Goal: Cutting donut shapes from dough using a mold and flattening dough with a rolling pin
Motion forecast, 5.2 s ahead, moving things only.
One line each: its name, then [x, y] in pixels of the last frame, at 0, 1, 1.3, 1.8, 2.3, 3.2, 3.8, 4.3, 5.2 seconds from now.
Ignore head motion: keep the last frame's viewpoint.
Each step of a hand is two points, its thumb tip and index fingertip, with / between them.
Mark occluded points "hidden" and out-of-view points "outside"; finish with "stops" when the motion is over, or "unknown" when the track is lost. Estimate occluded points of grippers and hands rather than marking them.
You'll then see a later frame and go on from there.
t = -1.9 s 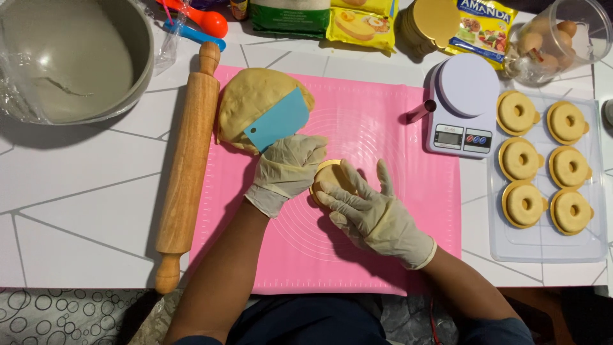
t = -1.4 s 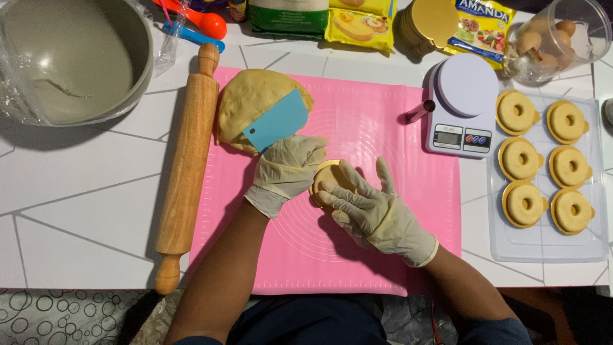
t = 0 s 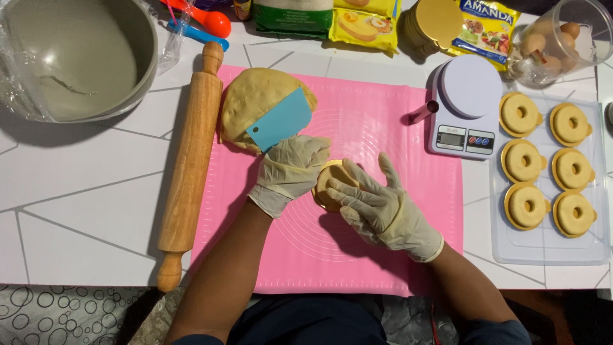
left hand: [327, 153]/[319, 153] [335, 168]/[326, 153] [337, 168]/[327, 157] [326, 167]/[327, 155] [327, 167]/[333, 151] [320, 152]/[328, 143] [323, 159]/[335, 139] [321, 150]/[333, 140] [319, 148]/[334, 140]
right hand: [346, 212]/[327, 194] [347, 207]/[330, 192] [346, 204]/[330, 185] [348, 203]/[333, 190] [361, 185]/[348, 165] [343, 198]/[330, 167] [334, 203]/[318, 174] [335, 217]/[318, 193] [340, 210]/[327, 183]

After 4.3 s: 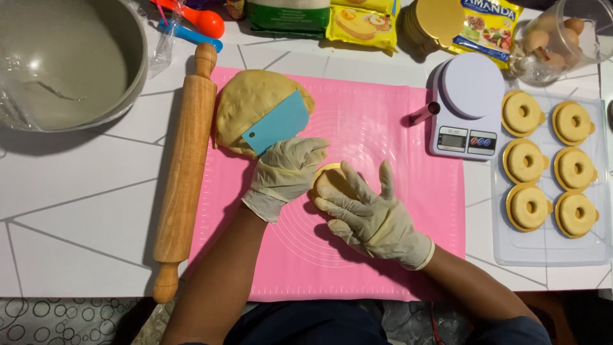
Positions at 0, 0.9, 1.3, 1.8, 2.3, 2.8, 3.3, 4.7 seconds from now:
right hand: [335, 224]/[317, 199] [339, 217]/[325, 190] [334, 226]/[320, 197] [339, 218]/[332, 184] [335, 231]/[321, 200] [337, 245]/[323, 210] [342, 230]/[334, 188] [344, 233]/[327, 203]

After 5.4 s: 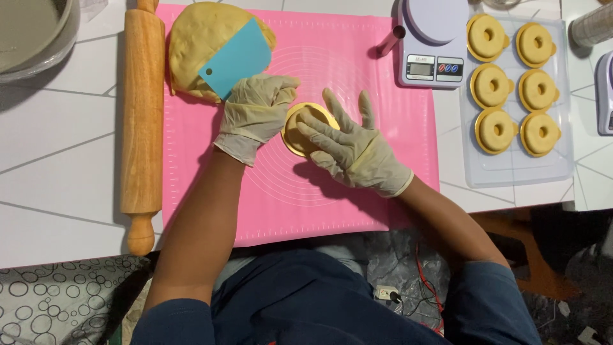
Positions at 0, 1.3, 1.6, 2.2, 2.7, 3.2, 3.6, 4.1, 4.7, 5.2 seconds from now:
right hand: [314, 156]/[296, 126] [329, 150]/[314, 120] [321, 161]/[305, 131] [301, 145]/[287, 110] [296, 148]/[282, 108] [302, 165]/[287, 132] [313, 162]/[300, 129] [304, 154]/[289, 121] [315, 137]/[297, 107] [316, 154]/[301, 118]

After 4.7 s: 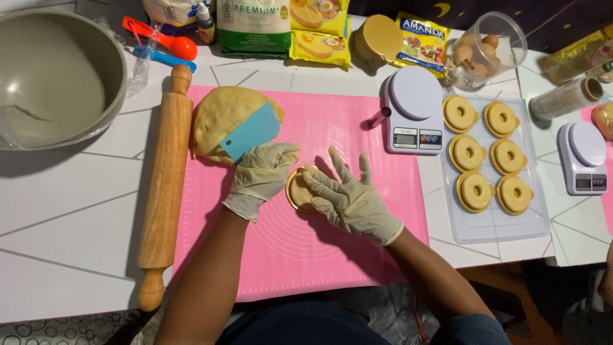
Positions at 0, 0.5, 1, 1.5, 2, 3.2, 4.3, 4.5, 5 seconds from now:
small metal tube cutter: [378, 118] [378, 118] [378, 118] [378, 118] [378, 118] [378, 118] [341, 165] [320, 186] [313, 187]
right hand: [316, 201]/[301, 176] [317, 216]/[305, 185] [315, 227]/[301, 199] [332, 215]/[322, 182] [315, 203]/[302, 175] [333, 201]/[326, 166] [334, 173]/[330, 156] [323, 195]/[319, 180] [316, 196]/[308, 183]

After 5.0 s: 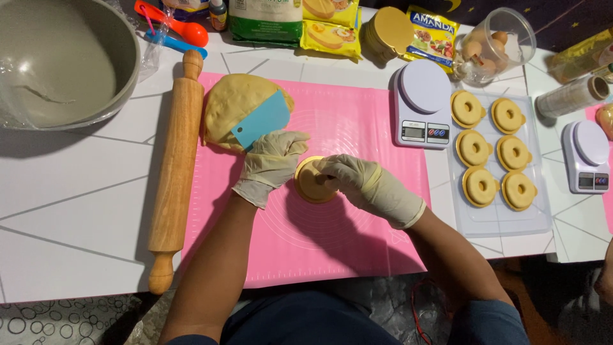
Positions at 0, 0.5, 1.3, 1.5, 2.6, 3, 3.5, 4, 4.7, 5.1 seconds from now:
small metal tube cutter: [324, 175] [321, 175] [321, 175] [325, 173] [321, 176] [328, 172] [340, 156] [332, 139] [340, 158] [331, 145]
left hand: [306, 143]/[308, 139] [306, 143]/[309, 140] [306, 144]/[309, 140] [305, 144]/[309, 140] [306, 142]/[310, 140] [307, 143]/[309, 141] [313, 140]/[316, 136] [317, 148]/[321, 133] [340, 163]/[331, 143] [324, 144]/[315, 132]
right hand: [326, 184]/[318, 171] [327, 184]/[318, 173] [327, 181]/[325, 177] [319, 178]/[321, 174] [322, 182]/[318, 172] [314, 178]/[325, 169] [344, 142]/[348, 145] [343, 132]/[352, 118] [364, 162]/[342, 107] [327, 154]/[334, 134]

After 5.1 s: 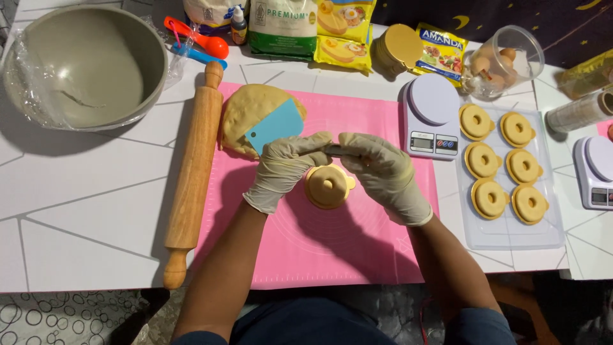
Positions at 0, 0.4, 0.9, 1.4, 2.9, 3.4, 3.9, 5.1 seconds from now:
dough round on gold board: [328, 186] [328, 186] [328, 186] [327, 184] [346, 159] [355, 157] [369, 166] [517, 230]
small metal tube cutter: [341, 150] [395, 118] [411, 118] [402, 151] stops
left hand: [334, 149]/[326, 138] [258, 114]/[249, 108] [239, 109]/[232, 99] [300, 183]/[289, 187] [310, 164]/[319, 161] [333, 162]/[329, 147] [330, 163]/[332, 154] [316, 157]/[323, 154]
right hand: [337, 159]/[344, 140] [391, 118]/[399, 107] [390, 133]/[390, 122] [359, 196]/[356, 185] [371, 157]/[371, 152] [382, 156]/[379, 144] [392, 163]/[391, 153] [542, 228]/[542, 228]

